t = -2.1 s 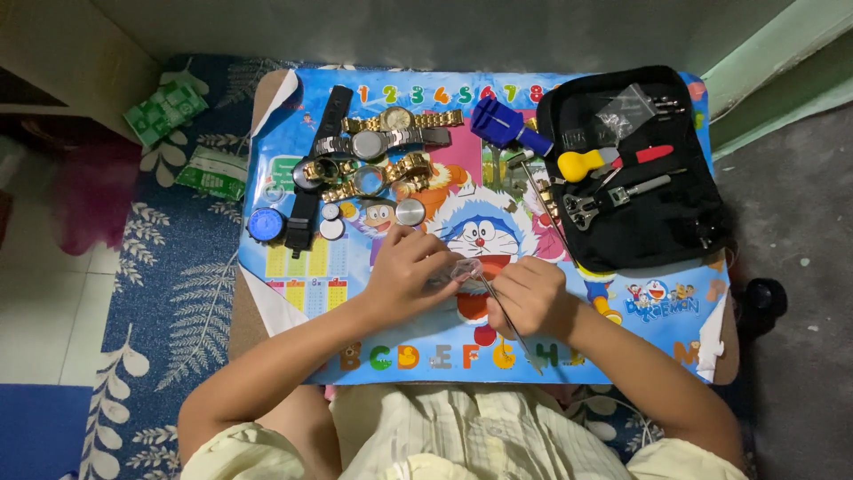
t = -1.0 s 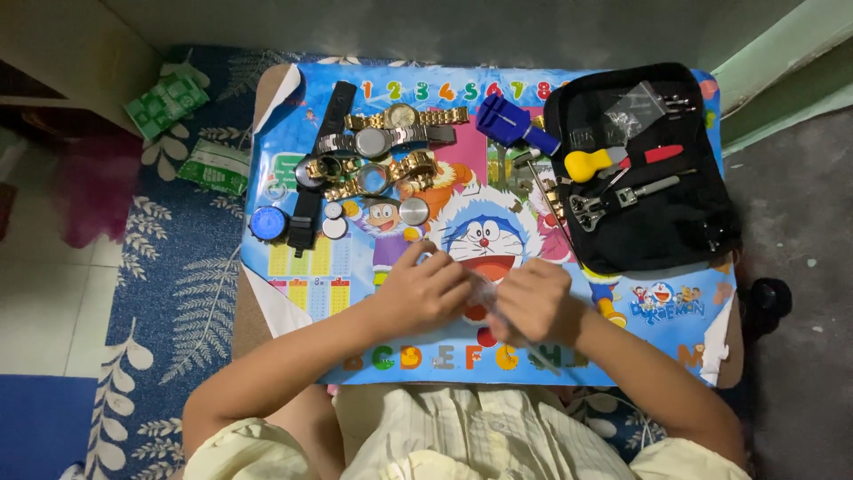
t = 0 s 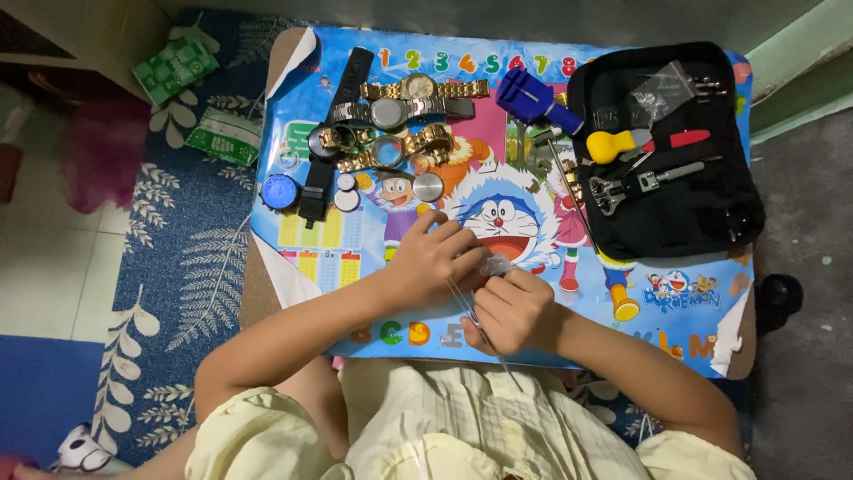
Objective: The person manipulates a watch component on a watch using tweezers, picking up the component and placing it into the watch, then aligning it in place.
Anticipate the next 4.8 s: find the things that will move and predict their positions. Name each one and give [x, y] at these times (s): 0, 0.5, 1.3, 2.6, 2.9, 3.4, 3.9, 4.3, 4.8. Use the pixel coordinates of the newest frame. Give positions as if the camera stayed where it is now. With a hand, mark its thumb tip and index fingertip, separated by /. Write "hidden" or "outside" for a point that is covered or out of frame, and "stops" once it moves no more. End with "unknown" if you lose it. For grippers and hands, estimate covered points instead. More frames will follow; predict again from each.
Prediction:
metal tweezers: [484, 335] [482, 336] [479, 338] [475, 342] [479, 345] [548, 270] [537, 270] [537, 265] [539, 262]
small watch movement in clear plastic holder: [494, 265] [496, 265] [495, 268] [496, 267] [495, 267] [477, 241] stops
left hand: [487, 259]/[483, 252] [488, 262]/[482, 253] [488, 261]/[483, 253] [489, 262]/[481, 256] [488, 262]/[481, 256] [486, 247]/[468, 244] [480, 242]/[465, 230] stops
right hand: [458, 318]/[491, 317] [457, 317]/[488, 313] [455, 319]/[484, 308] [456, 316]/[482, 314] [462, 324]/[489, 322] [517, 246]/[544, 255] [509, 245]/[532, 253] stops

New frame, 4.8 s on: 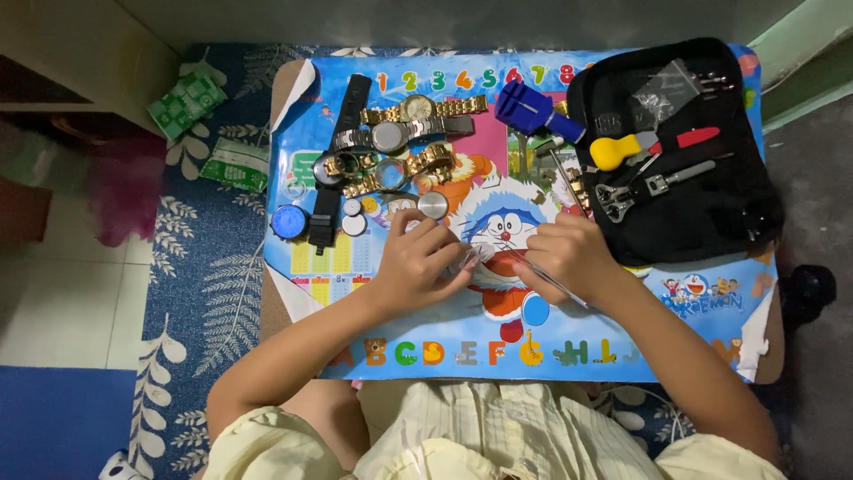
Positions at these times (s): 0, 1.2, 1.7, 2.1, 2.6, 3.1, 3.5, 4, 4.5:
metal tweezers: [545, 276] [533, 322] [521, 321] [522, 315] [527, 311] [532, 307] [546, 316] [528, 290] [554, 243]
small watch movement in clear plastic holder: [475, 255] [483, 261] [485, 264] [488, 263] [485, 265] [485, 269] [485, 262] [486, 264] [480, 242]
left hand: [477, 259]/[465, 252] [479, 265]/[469, 256] [481, 262]/[475, 255] [478, 257]/[478, 257] [479, 260]/[476, 264] [479, 267]/[470, 272] [475, 255]/[472, 259] [478, 263]/[476, 256] [473, 244]/[473, 241]
right hand: [512, 260]/[538, 266] [500, 296]/[530, 295] [486, 302]/[518, 296] [489, 300]/[520, 294] [494, 316]/[523, 288] [496, 300]/[510, 285] [517, 306]/[508, 270] [502, 279]/[498, 259] [520, 231]/[509, 204]

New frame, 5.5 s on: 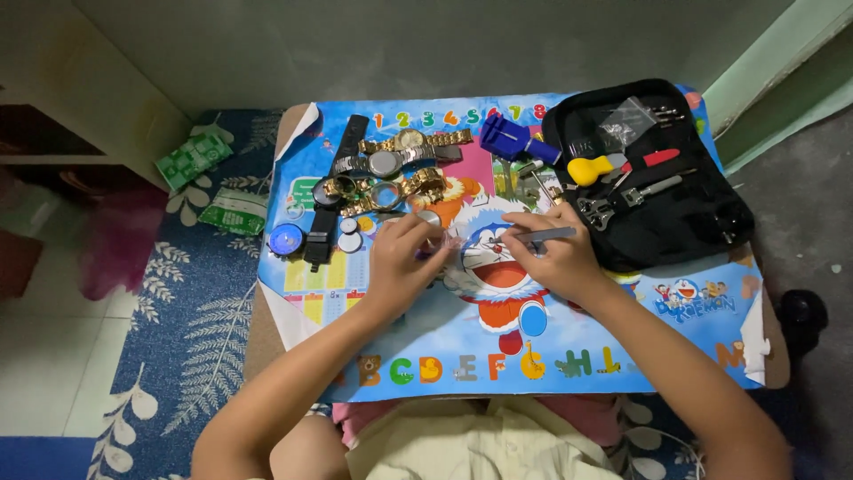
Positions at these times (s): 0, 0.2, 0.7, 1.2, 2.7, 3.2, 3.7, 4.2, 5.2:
metal tweezers: [538, 236] [540, 231] [535, 234] [544, 219] [536, 253] [521, 262] [526, 261] [539, 251] [532, 258]
small watch movement in clear plastic holder: [449, 241] [449, 237] [446, 235] [449, 233] [457, 244] [459, 249] [458, 250] [457, 254] [461, 262]
left hand: [455, 240]/[445, 236] [454, 237]/[442, 235] [450, 232]/[441, 231] [453, 235]/[444, 232] [459, 249]/[456, 233] [462, 253]/[459, 238] [462, 251]/[457, 238] [461, 250]/[460, 240] [459, 258]/[463, 250]
right hand: [505, 235]/[502, 220] [506, 235]/[504, 219] [504, 238]/[504, 232] [504, 225]/[503, 224] [499, 249]/[503, 227] [486, 247]/[492, 230] [499, 252]/[497, 237] [513, 248]/[506, 232] [501, 256]/[496, 242]

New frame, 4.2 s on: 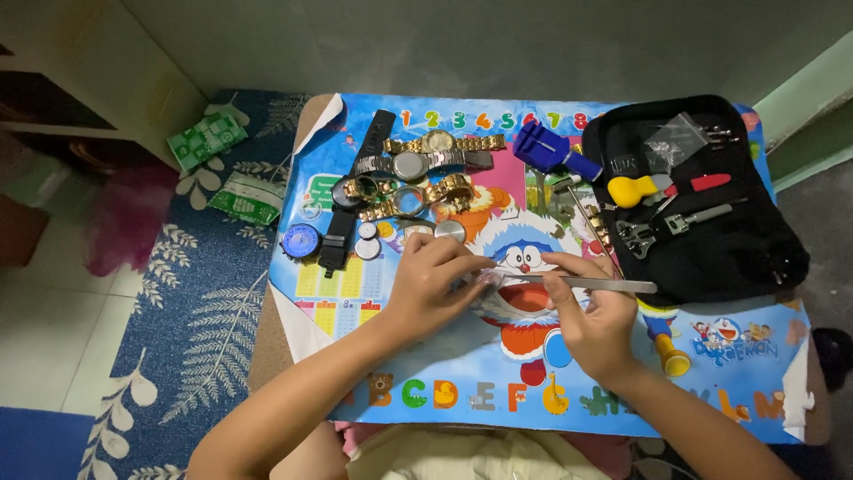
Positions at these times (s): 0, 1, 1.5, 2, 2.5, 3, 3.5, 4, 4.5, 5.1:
metal tweezers: [580, 283] [571, 290] [563, 316] [566, 310] [570, 298] [569, 299] [576, 291] [581, 276] stops
small watch movement in clear plastic holder: [488, 279] [491, 287] [495, 288] [498, 287] [495, 288] [497, 288] [493, 292] [495, 295] [493, 298] [487, 294]
left hand: [492, 275]/[492, 263] [489, 283]/[494, 275] [490, 284]/[495, 276] [490, 284]/[495, 277] [492, 283]/[493, 277] [493, 284]/[494, 278] [491, 284]/[495, 278] [495, 292]/[499, 278] [507, 307]/[507, 278] [497, 308]/[499, 309]
right hand: [550, 277]/[543, 258] [536, 285]/[532, 268] [526, 297]/[528, 286] [528, 292]/[529, 281] [535, 287]/[534, 281] [534, 289]/[535, 281] [543, 283]/[537, 277] [550, 277]/[543, 271] [551, 272]/[543, 269] [547, 281]/[539, 274]

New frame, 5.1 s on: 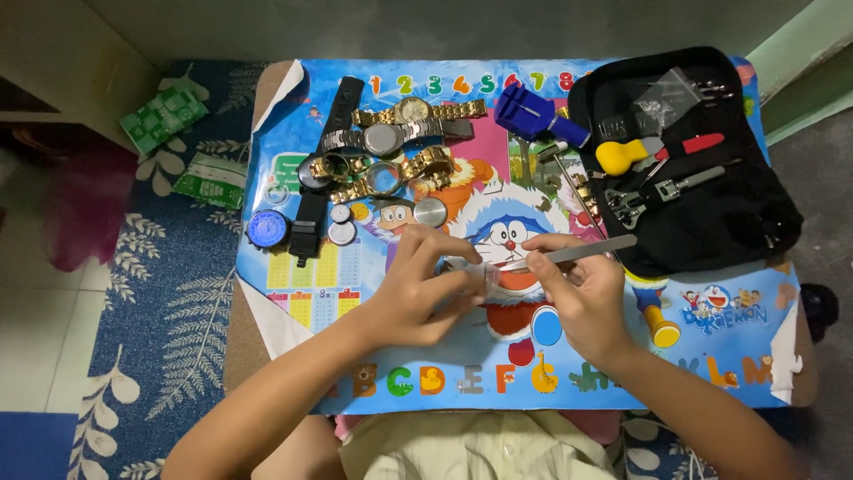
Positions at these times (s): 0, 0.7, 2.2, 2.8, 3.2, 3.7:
left hand: [482, 290]/[483, 291] [479, 301]/[472, 304] [486, 308]/[483, 307] [497, 317]/[471, 275] [504, 309]/[483, 252] [489, 304]/[488, 245]
right hand: [534, 257]/[526, 249] [531, 252]/[521, 245] [547, 253]/[536, 247] [554, 247]/[542, 240] [548, 261]/[533, 257] [548, 247]/[530, 249]

